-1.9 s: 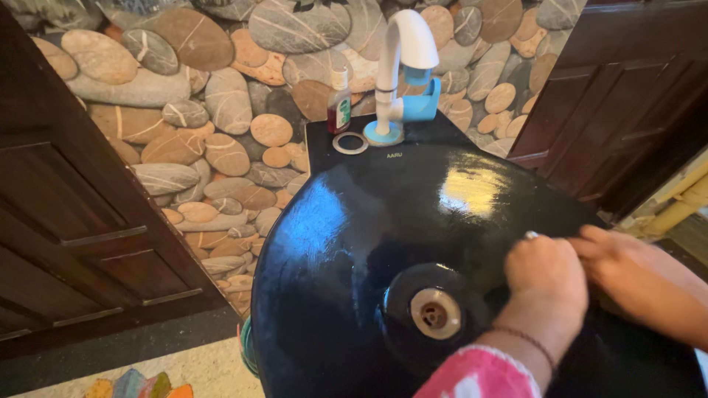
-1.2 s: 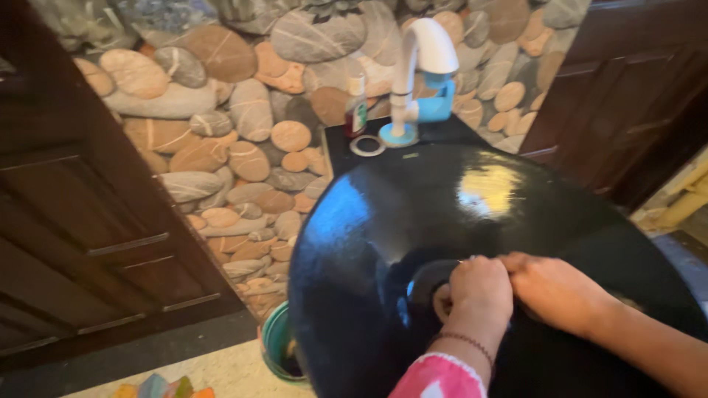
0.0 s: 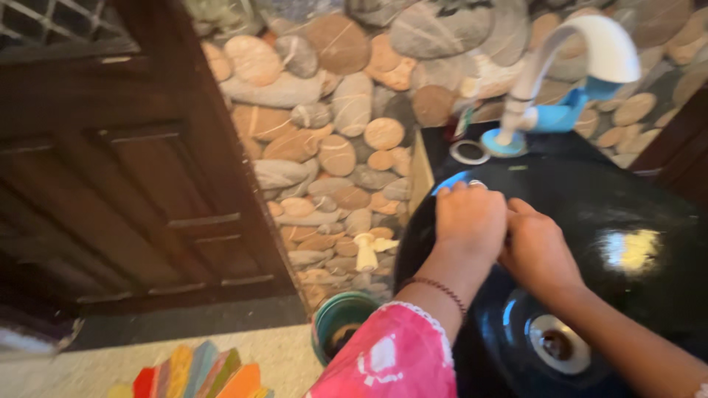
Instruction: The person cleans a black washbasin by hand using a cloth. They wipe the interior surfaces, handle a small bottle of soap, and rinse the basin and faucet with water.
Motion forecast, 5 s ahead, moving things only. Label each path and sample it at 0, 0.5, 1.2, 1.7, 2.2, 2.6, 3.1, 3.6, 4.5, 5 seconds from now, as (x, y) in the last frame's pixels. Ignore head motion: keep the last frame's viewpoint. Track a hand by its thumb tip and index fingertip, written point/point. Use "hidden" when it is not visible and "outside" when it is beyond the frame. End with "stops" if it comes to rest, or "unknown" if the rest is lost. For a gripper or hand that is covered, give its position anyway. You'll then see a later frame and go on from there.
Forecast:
left hand: (494, 215)/(489, 213) (473, 209)/(472, 213) (460, 195)/(457, 189) (457, 207)/(458, 200) (467, 189)/(466, 190) (473, 197)/(471, 198) (477, 235)/(471, 231) (503, 198)/(503, 199) (548, 178)/(547, 184) (554, 207)/(552, 212)
right hand: (494, 237)/(498, 225) (473, 244)/(472, 231) (458, 215)/(464, 202) (460, 223)/(473, 211) (472, 214)/(473, 200) (474, 219)/(475, 203) (478, 239)/(487, 232) (507, 208)/(509, 196) (551, 199)/(563, 187) (564, 223)/(560, 208)

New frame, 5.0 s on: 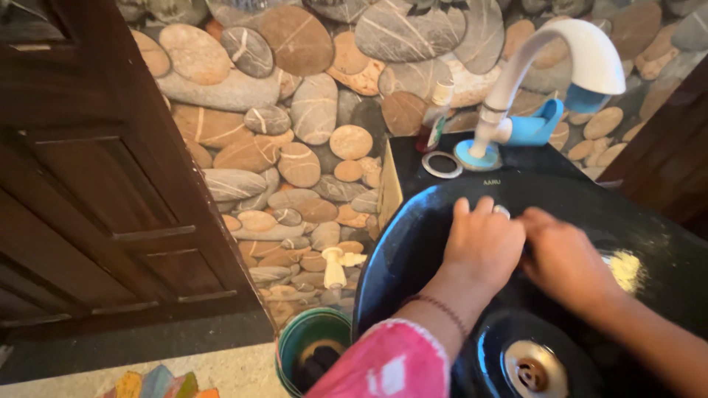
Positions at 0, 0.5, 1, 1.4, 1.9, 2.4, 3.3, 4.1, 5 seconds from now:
left hand: (509, 234)/(507, 238) (529, 249)/(527, 251) (558, 250)/(558, 248) (589, 261)/(587, 261) (620, 235)/(615, 239) (643, 238)/(641, 242) (632, 328)/(631, 320) (508, 341)/(505, 334) (424, 313)/(426, 289)
right hand: (518, 251)/(515, 235) (534, 274)/(534, 251) (577, 252)/(580, 238) (619, 270)/(611, 250) (663, 251)/(651, 233) (681, 256)/(668, 231) (676, 342)/(665, 325) (487, 381)/(488, 361) (420, 330)/(438, 321)

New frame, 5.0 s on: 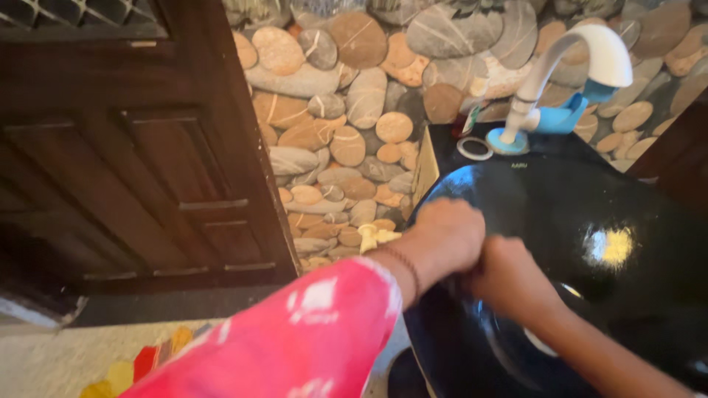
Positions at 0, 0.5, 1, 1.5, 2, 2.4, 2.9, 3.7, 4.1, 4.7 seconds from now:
left hand: (465, 260)/(466, 243) (451, 238)/(449, 232) (448, 233)/(449, 230) (442, 246)/(444, 241) (459, 316)/(464, 301) (507, 366)/(507, 356) (526, 389)/(529, 375) outside (535, 390)/(543, 386) (656, 328)/(659, 326)
right hand: (461, 275)/(475, 269) (444, 271)/(453, 263) (431, 261)/(444, 258) (427, 273)/(440, 273) (464, 333)/(474, 311) outside/(521, 365) outside/(556, 394) outside outside (693, 351)/(679, 322)

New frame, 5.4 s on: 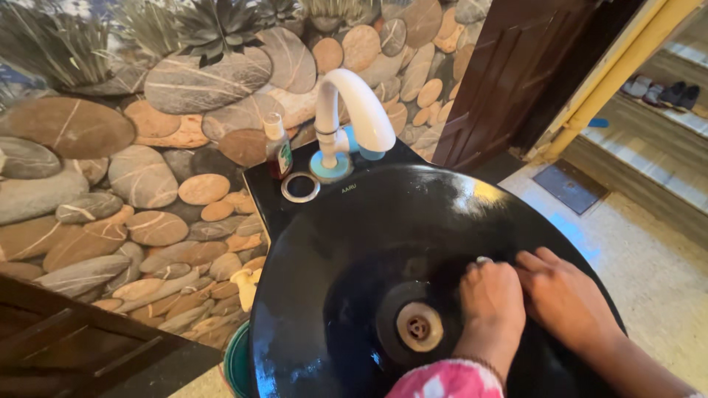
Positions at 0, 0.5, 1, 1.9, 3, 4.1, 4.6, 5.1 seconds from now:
left hand: (501, 283)/(502, 286) (502, 280)/(504, 283) (510, 290)/(507, 288) (537, 293)/(533, 291) (416, 223)/(414, 220) (331, 231)/(329, 231) (335, 228)/(335, 224) (376, 183)/(376, 183)
right hand: (527, 298)/(513, 280) (527, 302)/(514, 279) (526, 304)/(515, 281) (566, 308)/(546, 284) (431, 238)/(424, 223) (349, 238)/(342, 227) (350, 232)/(337, 214) (389, 183)/(373, 164)

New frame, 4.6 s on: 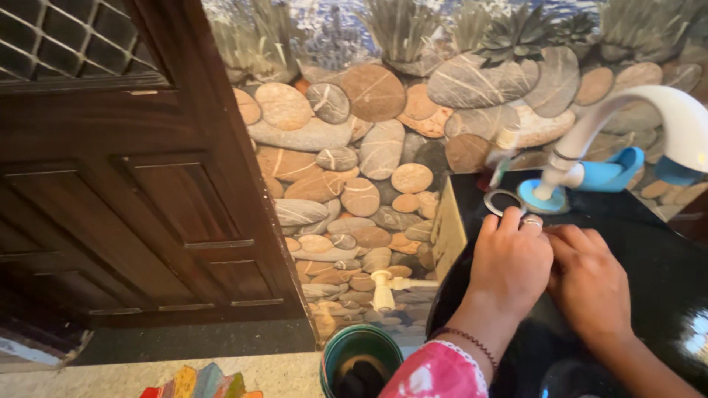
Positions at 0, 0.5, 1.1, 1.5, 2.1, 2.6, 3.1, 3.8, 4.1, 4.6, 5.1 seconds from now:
grey steel wool scrubber: hidden hidden hidden hidden hidden (567, 198) (525, 197) (520, 204) (518, 207) (517, 205) (502, 203)
left hand: (539, 250)/(536, 247) (599, 224)/(594, 225) (590, 218)/(578, 200) (589, 221)/(570, 192) (567, 239)/(566, 203) (548, 243)/(551, 212) (518, 224)/(513, 194) (511, 210)/(507, 183) (504, 206)/(503, 187) (501, 220)/(494, 218) (497, 189)/(495, 178)
right hand: (548, 262)/(540, 239) (607, 232)/(595, 205) (597, 221)/(589, 195) (589, 210)/(576, 189) (580, 228)/(578, 195) (563, 253)/(561, 212) (543, 223)/(532, 191) (525, 210)/(520, 193) (532, 210)/(525, 195) (531, 208)/(524, 193) (517, 203)/(507, 188)

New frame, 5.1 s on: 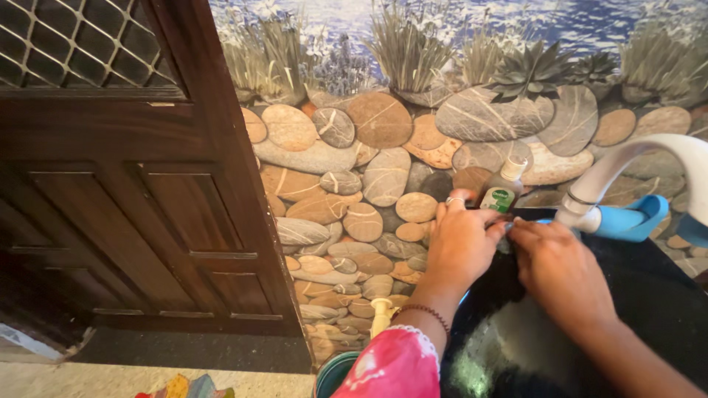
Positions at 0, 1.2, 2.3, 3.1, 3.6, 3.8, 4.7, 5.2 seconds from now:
small soap bottle with white cap: (501, 192) (494, 186) (480, 187) (482, 188) (482, 186) (485, 185) (460, 187) (464, 193)
left hand: (503, 228)/(502, 216) (509, 205)/(515, 191) (492, 204)/(491, 189) (496, 206)/(494, 191) (498, 206)/(496, 192) (501, 205)/(496, 188) (483, 211)/(477, 188) (484, 227)/(482, 198)
right hand: (523, 245)/(513, 228) (509, 257)/(499, 226) (521, 268)/(494, 217) (529, 268)/(500, 214) (518, 264)/(501, 224) (514, 254)/(500, 221) (520, 261)/(500, 225) (510, 235)/(495, 211)

